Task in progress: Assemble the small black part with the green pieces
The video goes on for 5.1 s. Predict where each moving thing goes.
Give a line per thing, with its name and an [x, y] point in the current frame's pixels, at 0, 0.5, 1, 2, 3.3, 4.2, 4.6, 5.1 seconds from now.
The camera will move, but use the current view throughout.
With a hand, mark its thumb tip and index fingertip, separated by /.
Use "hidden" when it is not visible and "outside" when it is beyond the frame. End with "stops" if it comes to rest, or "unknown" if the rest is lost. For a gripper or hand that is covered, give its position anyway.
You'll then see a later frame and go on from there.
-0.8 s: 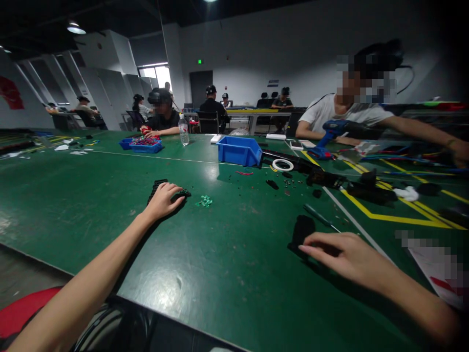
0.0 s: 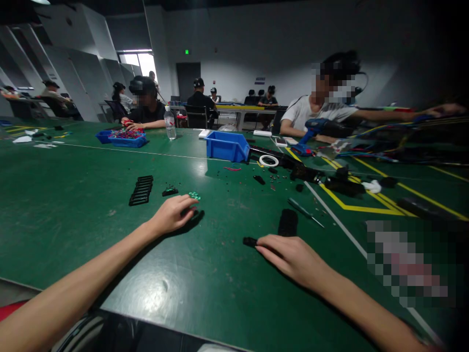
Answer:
small black plastic part: [253, 242] [231, 226] [223, 224] stops
small green piece: hidden hidden hidden hidden [201, 199] [208, 204] [209, 206] [213, 213]
left hand: [193, 211]/[199, 205] [228, 232]/[224, 228] [215, 222]/[217, 219] [186, 201]/[187, 200] [203, 199]/[201, 203] [208, 203]/[205, 208] [209, 205]/[207, 208] [214, 211]/[213, 210]
right hand: [262, 250]/[254, 248] [233, 229]/[229, 226] [233, 230]/[228, 226] [234, 233]/[228, 224] [234, 233]/[226, 224] [232, 233]/[226, 227] [232, 234]/[226, 227] [231, 233]/[227, 215]

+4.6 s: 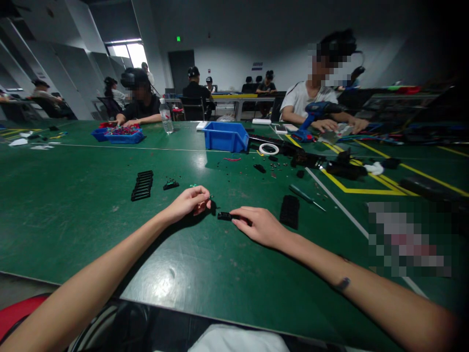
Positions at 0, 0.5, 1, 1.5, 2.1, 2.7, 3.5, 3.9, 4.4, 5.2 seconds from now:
small green piece: [211, 197] [215, 203] [225, 206] [236, 209] [237, 208] [233, 213] stops
left hand: [211, 195]/[209, 199] [216, 201]/[215, 200] [228, 219]/[231, 218] [225, 218]/[225, 207] [224, 216]/[227, 212] [225, 218]/[227, 214] [227, 221]/[229, 218] [228, 221]/[231, 217] [228, 222]/[232, 216] [233, 218]/[233, 213]
right hand: [235, 222]/[229, 217] [234, 221]/[229, 205] [236, 224]/[233, 219] [240, 213]/[238, 217] [240, 209]/[241, 217] [237, 215]/[238, 222] stops

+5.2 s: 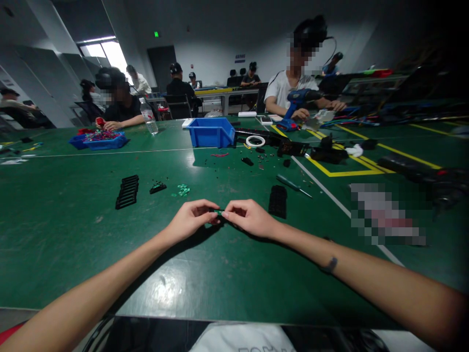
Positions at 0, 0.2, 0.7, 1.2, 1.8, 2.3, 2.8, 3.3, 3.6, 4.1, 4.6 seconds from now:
left hand: [219, 215]/[220, 210] [218, 212]/[220, 207] [220, 216]/[223, 210] [220, 214]/[223, 211] [221, 214]/[222, 216] stops
right hand: [223, 215]/[227, 221] [224, 209]/[228, 209] [222, 217]/[223, 214] stops

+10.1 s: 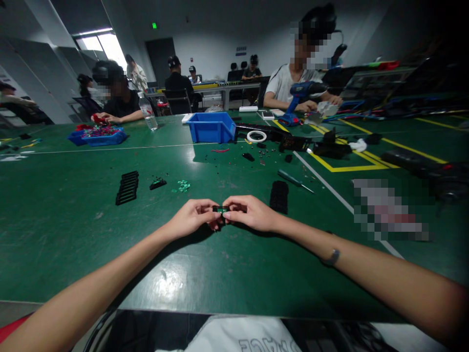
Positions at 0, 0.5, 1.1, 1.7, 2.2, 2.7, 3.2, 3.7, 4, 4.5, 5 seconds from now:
small green piece: [221, 210] [221, 209] [222, 211] [224, 212] [224, 216] [226, 219] [226, 220] [224, 216] [223, 211] stops
right hand: [225, 216]/[222, 215] [224, 216]/[223, 214] [226, 208]/[223, 216] [225, 207]/[228, 220] [224, 213]/[225, 223] [224, 216]/[228, 226] [224, 216]/[226, 225] [224, 214]/[227, 223] [223, 218]/[223, 216] stops

